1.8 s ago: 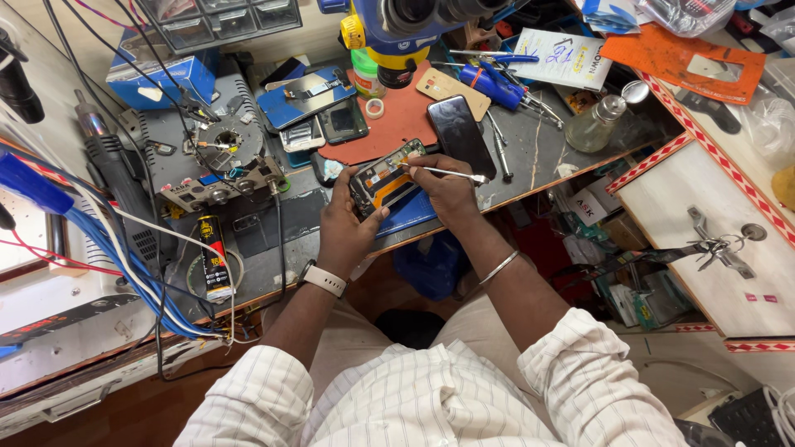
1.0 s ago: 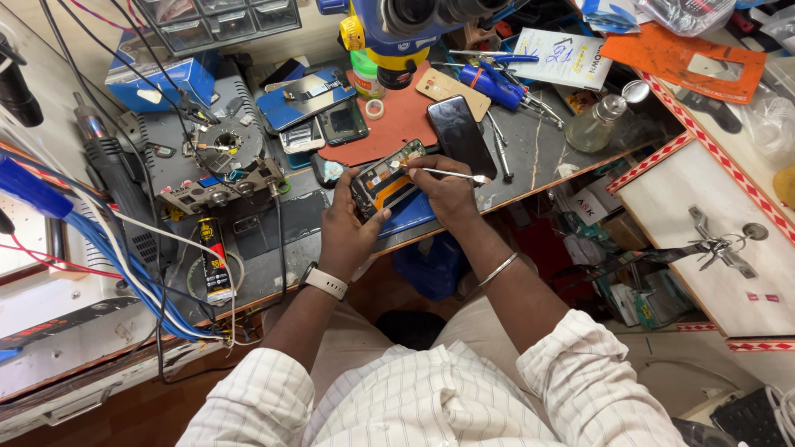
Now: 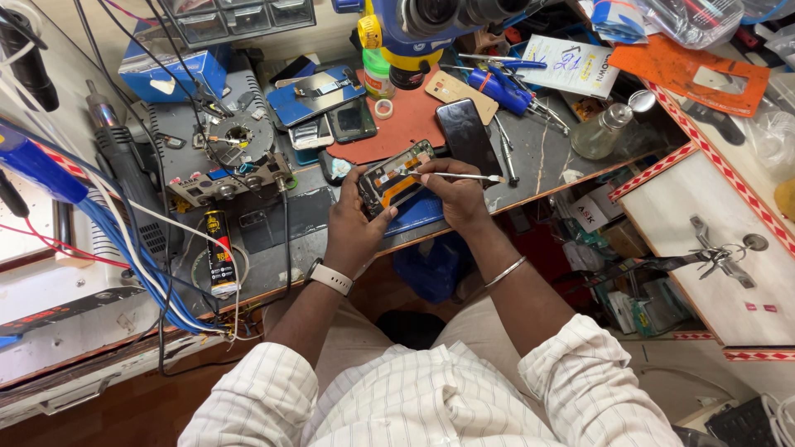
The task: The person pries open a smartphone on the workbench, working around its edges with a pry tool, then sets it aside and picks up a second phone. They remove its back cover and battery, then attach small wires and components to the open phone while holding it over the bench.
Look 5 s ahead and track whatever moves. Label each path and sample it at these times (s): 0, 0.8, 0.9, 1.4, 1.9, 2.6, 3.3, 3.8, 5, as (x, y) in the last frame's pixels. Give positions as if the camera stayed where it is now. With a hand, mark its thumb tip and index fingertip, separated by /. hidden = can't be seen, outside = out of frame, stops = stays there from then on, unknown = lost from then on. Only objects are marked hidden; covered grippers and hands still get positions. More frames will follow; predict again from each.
opened phone frame with orange flex cables: (396, 178) (395, 173) (392, 174) (386, 167) (387, 167) (388, 166) (379, 162) (391, 168) outside
metal pry tool: (461, 175) (490, 245) (488, 249) (453, 243) (479, 258) (488, 253) (443, 198) (462, 185) (461, 170)
left hand: (396, 209)/(368, 168) (391, 202)/(364, 158) (391, 200)/(362, 156) (385, 189)/(355, 147) (386, 189)/(358, 148) (384, 191)/(356, 150) (375, 194)/(344, 155) (395, 202)/(356, 154) outside
right hand: (421, 173)/(417, 165) (453, 225)/(462, 220) (454, 232)/(462, 226) (430, 212)/(431, 205) (450, 238)/(446, 227) (446, 241)/(447, 232) (413, 167)/(424, 173) (411, 155)/(431, 158) (420, 141)/(423, 147)

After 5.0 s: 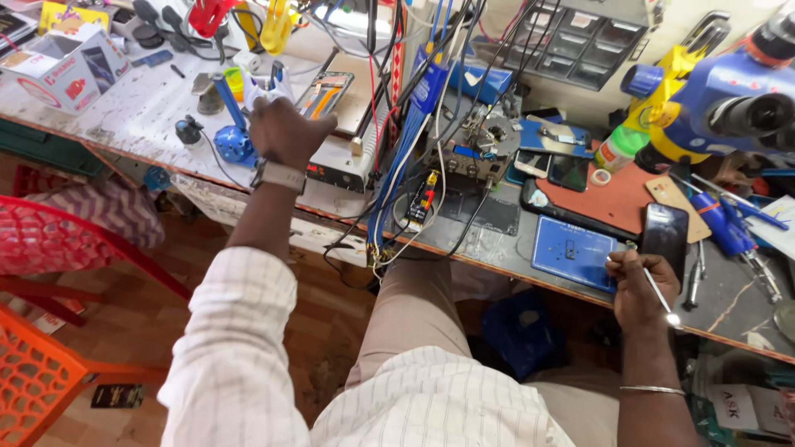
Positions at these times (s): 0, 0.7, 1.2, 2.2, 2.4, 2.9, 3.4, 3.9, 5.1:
opened phone frame with orange flex cables: (323, 97) (345, 89) (340, 96) stops
metal pry tool: (657, 292) (661, 299) (663, 301) (655, 305) (654, 305) (658, 305) (656, 298) (625, 292) (555, 303)
white smartphone: (532, 163) (532, 163) (532, 163) hidden hidden hidden (517, 208) (549, 267) (555, 239)
blue phone panel with metal plate: (554, 137) (554, 137) (554, 137) (567, 150) (568, 142) (566, 129) (580, 148) stops
left hand: (338, 111)/(293, 109) (363, 97)/(346, 92) (448, 232)/(444, 230) (572, 143)/(567, 94) (570, 135)/(575, 88) (561, 148)/(553, 121) (510, 201)/(509, 187) (539, 238)/(581, 274) (557, 208)/(575, 250)
right hand: (633, 246)/(631, 252) (634, 252)/(632, 254) (638, 254)/(628, 257) (631, 253)/(618, 256) (631, 253)/(616, 257) (633, 250)/(621, 255) (630, 247)/(619, 250) (586, 255)/(599, 239) (555, 272)/(567, 262)

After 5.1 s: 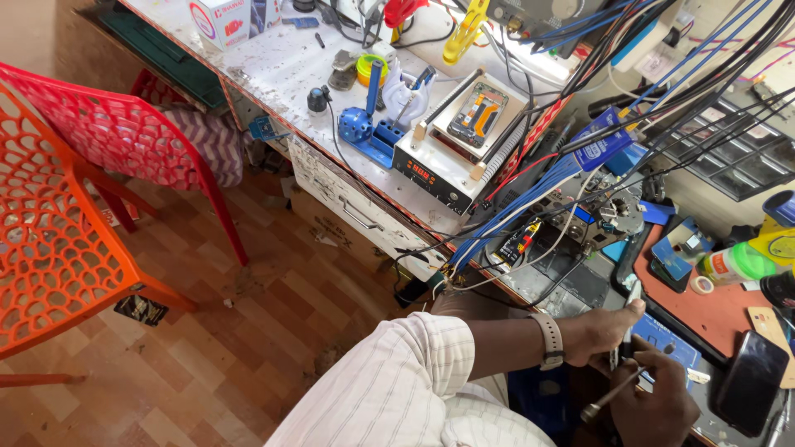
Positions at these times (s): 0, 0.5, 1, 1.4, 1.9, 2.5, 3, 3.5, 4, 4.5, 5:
metal pry tool: (616, 391) (636, 390) (684, 415) (733, 441) outside (692, 394) (687, 371) (688, 356) (689, 341) stops
white smartphone: (625, 325) (637, 338) (693, 356) (701, 344) (713, 325) (687, 298) (685, 288) (648, 308) (628, 324) (572, 359) (577, 367)
Samsung phone battery: hidden hidden hidden hidden (776, 421) (697, 366) (694, 361) (676, 355) (688, 363) stops
left hand: (650, 300)/(651, 347) (664, 321)/(655, 363) (737, 333)/(725, 377) (784, 342)/(764, 387) (708, 332)/(708, 323) (650, 311)/(649, 259) (657, 300)/(654, 239) (628, 328)/(631, 286) (600, 347)/(603, 301) (551, 339)/(552, 341) (554, 344)/(557, 347)
right hand: (627, 361)/(643, 356) (619, 367)/(642, 366) (694, 346)/(718, 344) (743, 332)/(777, 332) (784, 412)/outside (693, 358)/(730, 367) (705, 347)/(753, 342) (698, 340)/(710, 347) (617, 324)/(604, 321) (567, 356)/(552, 354) (660, 353)/(707, 371)

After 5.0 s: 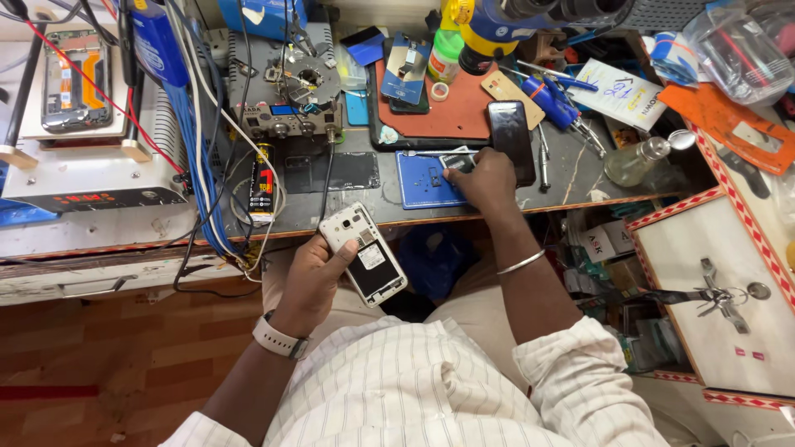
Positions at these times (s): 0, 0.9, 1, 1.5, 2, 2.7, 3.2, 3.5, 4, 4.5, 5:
white smartphone: (364, 255) (396, 204) (400, 198) (394, 204) (399, 227) (404, 246) (408, 250) (383, 258) (334, 262) (341, 257) (317, 247)
Samsung phone battery: (457, 163) (460, 192) (457, 197) (462, 170) (457, 165) (458, 166) (461, 166) (457, 165) (452, 162) stops
left hand: (351, 242)/(361, 237) (380, 192)/(394, 187) (385, 188)/(398, 180) (382, 192)/(391, 183) (382, 214)/(393, 211) (391, 234)/(402, 229) (397, 241)/(408, 233) (365, 247)/(376, 242) (315, 257)/(324, 245) (324, 252)/(331, 237) (298, 242)/(309, 233)
right hand: (438, 171)/(474, 157) (461, 208)/(463, 210) (457, 214)/(460, 216) (462, 177)/(473, 172) (463, 156)/(489, 147) (469, 168)/(492, 152) (477, 174)/(494, 161) (471, 173)/(485, 163) (465, 163)/(480, 155) stops

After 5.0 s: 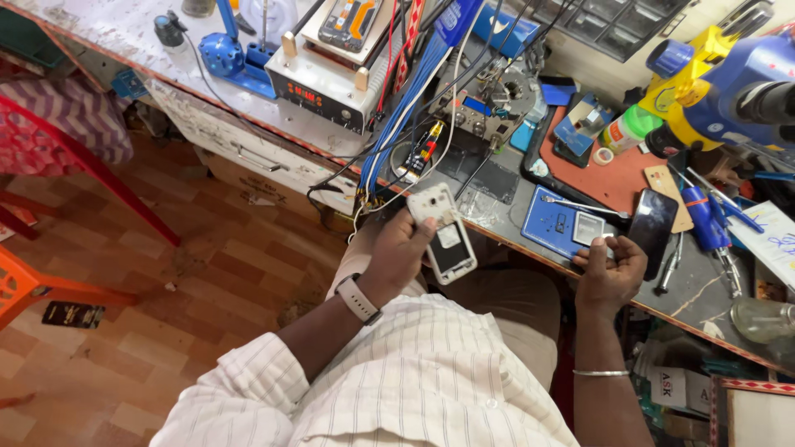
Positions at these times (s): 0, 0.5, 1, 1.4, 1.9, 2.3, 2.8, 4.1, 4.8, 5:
white smartphone: (442, 232) (361, 174) (373, 167) (371, 166) (339, 233) (326, 201) (350, 190) (376, 224) (382, 222) (385, 221)
blue power cable bundle with clips: (400, 112) (400, 112) (400, 112) (406, 153) (407, 148) (399, 141) (430, 134) (424, 111) (422, 101) (424, 104)
left hand: (432, 220)/(441, 218) (348, 149)/(367, 148) (379, 128)/(394, 139) (369, 124)/(393, 137) (344, 198)/(364, 198) (317, 160)/(350, 175) (337, 150)/(380, 151) (367, 175)/(407, 183) stops
right hand: (601, 238)/(619, 236) (604, 241)/(626, 239) (568, 243)/(589, 234) (375, 228)/(388, 214) (402, 169)/(395, 173) (411, 185)/(419, 171) (411, 215)/(462, 160) (443, 201)/(446, 186) (443, 209)/(439, 202) (431, 207)/(430, 196)

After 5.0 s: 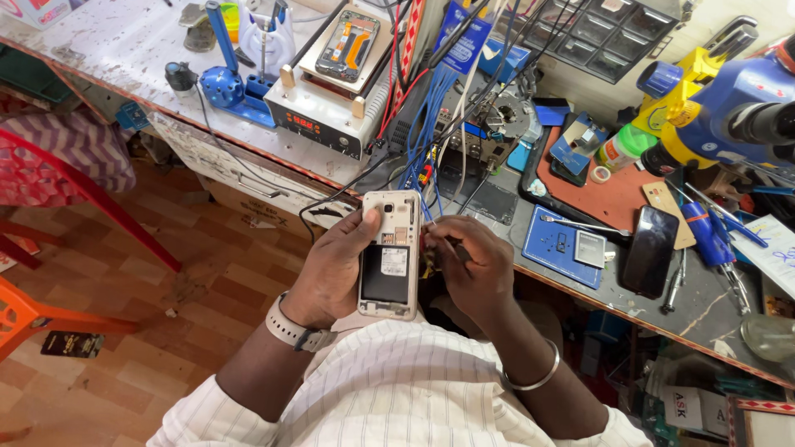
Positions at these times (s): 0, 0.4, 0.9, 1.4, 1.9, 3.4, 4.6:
white smartphone: (389, 255) (398, 254) (371, 195) (403, 208) (407, 212) (384, 195) (396, 221)
blue power cable bundle with clips: (425, 143) (421, 138) (428, 140) (436, 135) (440, 140) (437, 135) (452, 160)
left hand: (373, 210)/(405, 213) (375, 209)/(404, 208) (348, 198)/(361, 195) (381, 226)/(395, 232) (383, 228)/(396, 235) (344, 204)/(357, 207) (368, 234)/(381, 237)
right hand: (434, 239)/(433, 229) (425, 241)/(425, 229) (422, 249)/(424, 238) (413, 245)/(416, 237) (413, 244)/(417, 238) (400, 291)/(436, 253) (439, 260)/(456, 246)

